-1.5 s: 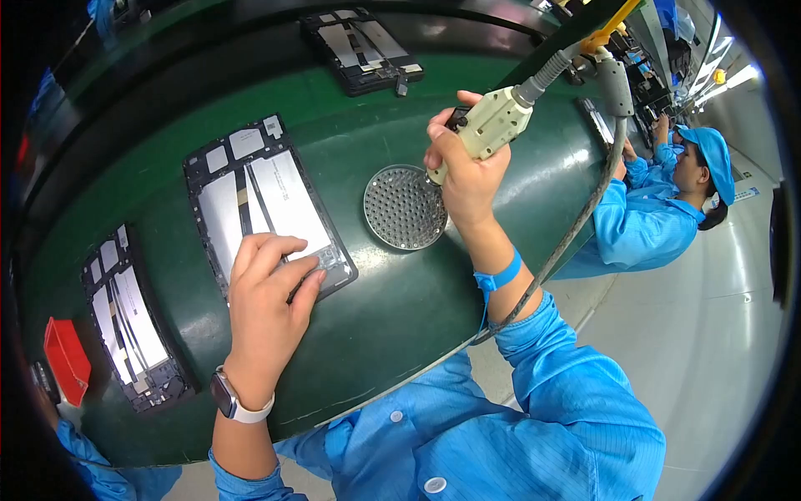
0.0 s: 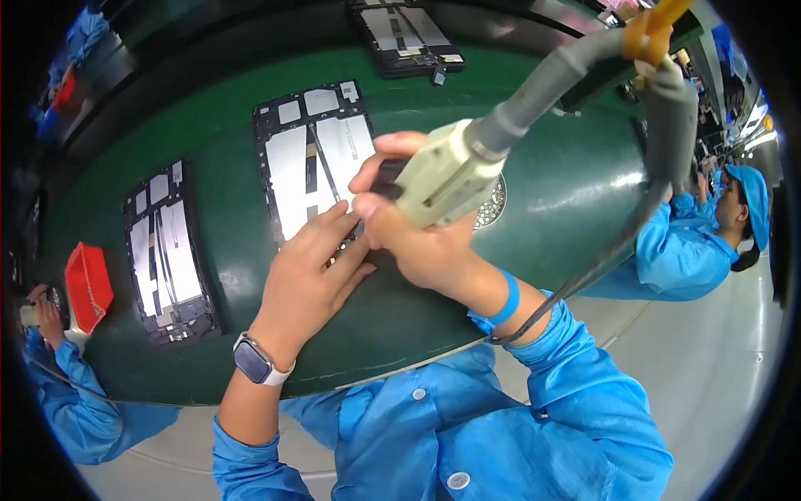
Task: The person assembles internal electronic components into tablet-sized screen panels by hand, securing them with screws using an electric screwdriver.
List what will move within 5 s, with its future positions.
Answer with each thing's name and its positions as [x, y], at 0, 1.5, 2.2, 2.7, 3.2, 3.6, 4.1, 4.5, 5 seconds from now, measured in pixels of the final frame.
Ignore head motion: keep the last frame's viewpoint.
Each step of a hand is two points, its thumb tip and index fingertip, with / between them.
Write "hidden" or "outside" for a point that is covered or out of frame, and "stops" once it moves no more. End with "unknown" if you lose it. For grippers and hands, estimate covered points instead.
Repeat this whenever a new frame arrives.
cream electric screwdriver: [441, 175] [562, 170] stops
left hand: [361, 267]/[365, 238] [349, 276]/[345, 252] [339, 242]/[341, 235] [341, 243]/[343, 237] stops
right hand: [360, 203]/[382, 133] [481, 176]/[513, 113] stops

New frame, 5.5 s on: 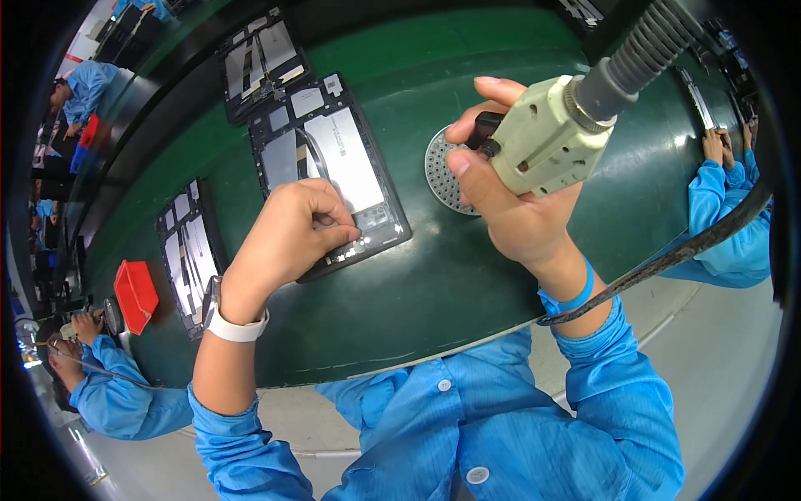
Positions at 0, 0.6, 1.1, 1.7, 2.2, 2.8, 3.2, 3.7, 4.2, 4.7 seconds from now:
cream electric screwdriver: [544, 138] [549, 135] [549, 137] [549, 138] [541, 159] [422, 79] stops
black and silver tablet panel: [328, 174] [328, 174] [328, 174] [328, 174] [304, 174] [176, 206] [160, 234] [160, 226] [175, 236] [154, 233]
left hand: [349, 235]/[344, 229] [346, 257]/[348, 241] [354, 260]/[353, 246] [359, 271]/[335, 234] [258, 242]/[245, 212] [252, 330]/[188, 315] [263, 356]/[194, 343] [278, 349]/[200, 346] [295, 350]/[214, 357] [276, 353]/[202, 357]
right hand: [454, 159]/[476, 74] [455, 159]/[478, 72] [455, 158]/[478, 73] [457, 159]/[480, 76] [463, 172]/[486, 100] [339, 280]/[343, 156] [294, 290]/[284, 168] [304, 276]/[293, 163] [319, 276]/[307, 174] [300, 284]/[289, 176]

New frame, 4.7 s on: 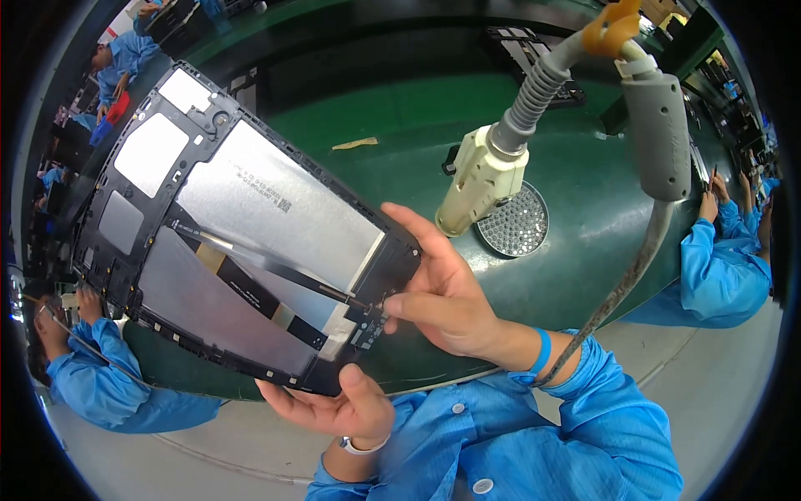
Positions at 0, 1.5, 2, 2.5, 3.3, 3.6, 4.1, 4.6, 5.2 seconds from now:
cream electric screwdriver: [482, 178] [482, 178] [482, 178] [482, 178] [482, 178] [482, 178] [499, 151] [606, 202] [588, 192]
black and silver tablet panel: [244, 234] [246, 235] [233, 236] [271, 207] [256, 105] stops
black and silver tablet panel: [244, 90] hidden hidden hidden [189, 138] [195, 129] [322, 186] [389, 205] [383, 208]
left hand: [340, 373]/[249, 370] [340, 375]/[249, 372] [342, 377]/[246, 378] [283, 309]/[226, 276] [157, 164]/[159, 172] [161, 153]/[166, 156] [287, 255]/[278, 221] [402, 300]/[412, 277] [433, 283]/[437, 270]
right hand: [387, 309]/[380, 207] [385, 310]/[379, 209] [380, 309]/[375, 213] [387, 308]/[399, 199] [384, 317]/[366, 244] [390, 314]/[368, 254] [460, 200]/[498, 121] [555, 200]/[554, 180] [539, 198]/[539, 179]

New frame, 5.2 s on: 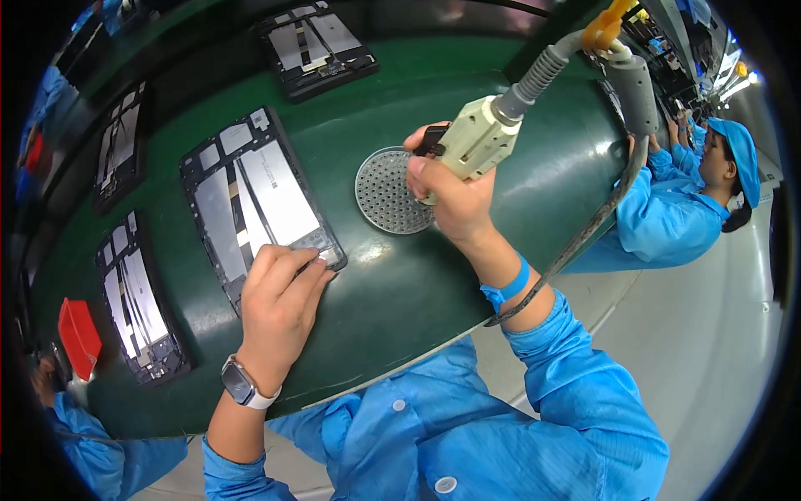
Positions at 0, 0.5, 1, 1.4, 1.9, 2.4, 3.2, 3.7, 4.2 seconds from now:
cream electric screwdriver: [473, 142] [490, 136] [400, 172] [382, 186] [494, 119] [479, 115] [406, 160] [405, 172] [392, 179]
left hand: [322, 275]/[319, 261] [331, 273]/[329, 261] [323, 278]/[323, 265] [325, 280]/[325, 264] [323, 278]/[323, 264] [322, 277]/[323, 261] [312, 283]/[300, 268] [310, 286]/[301, 269] [311, 286]/[296, 260]
right hand: [414, 160]/[413, 139] [397, 166]/[392, 129] [315, 223]/[303, 190] [307, 237]/[295, 205] [434, 136]/[425, 111] [425, 132]/[420, 114] [297, 236]/[267, 193] [291, 251]/[262, 203] [295, 241]/[279, 204]

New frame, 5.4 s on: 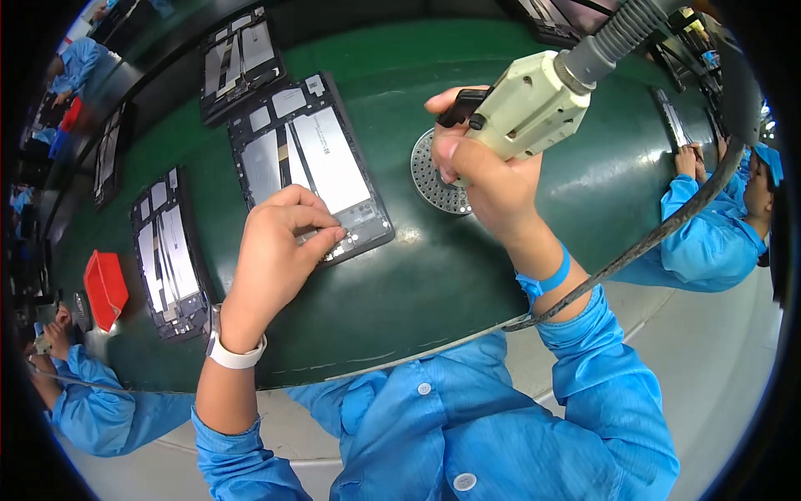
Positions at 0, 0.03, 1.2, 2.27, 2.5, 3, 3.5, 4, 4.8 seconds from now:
cream electric screwdriver: [523, 110] [523, 111] [526, 133] [509, 131] [534, 127] [526, 112] [513, 108] [488, 142] [472, 162]
black and silver tablet panel: [308, 173] [308, 173] [305, 157] [118, 131] stops
black and silver tablet panel: [240, 65] [240, 65] [240, 65] [211, 82] [235, 81] [335, 171] [333, 164] stops
left hand: [333, 235]/[332, 225] [333, 235]/[332, 226] [246, 232]/[231, 202] [209, 106]/[204, 119] [201, 120]/[211, 115] [287, 250]/[271, 229] [377, 257]/[377, 239] [378, 251]/[381, 234] [382, 249]/[382, 235]
right hand: [446, 139]/[435, 96] [445, 140]/[435, 97] [448, 156]/[461, 111] [449, 141]/[455, 113] [471, 144]/[477, 114] [472, 127]/[470, 102] [465, 126]/[462, 101] [409, 177]/[402, 133] [398, 199]/[393, 167]

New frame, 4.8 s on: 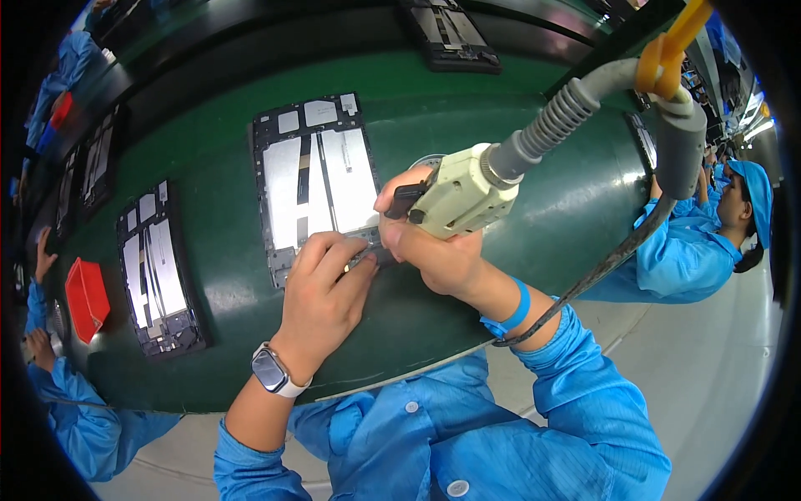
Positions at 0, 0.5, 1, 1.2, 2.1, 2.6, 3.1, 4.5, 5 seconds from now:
cream electric screwdriver: [461, 193] [478, 192] [464, 201] [459, 204] [470, 103] [472, 166] [429, 204] [506, 173] [508, 175]
right hand: [391, 226]/[387, 196] [393, 228]/[385, 189] [388, 232]/[385, 202] [387, 232]/[382, 201] [418, 121]/[414, 104] [380, 210]/[371, 168] [354, 241]/[342, 214] [423, 203]/[420, 158] [422, 206]/[418, 163]

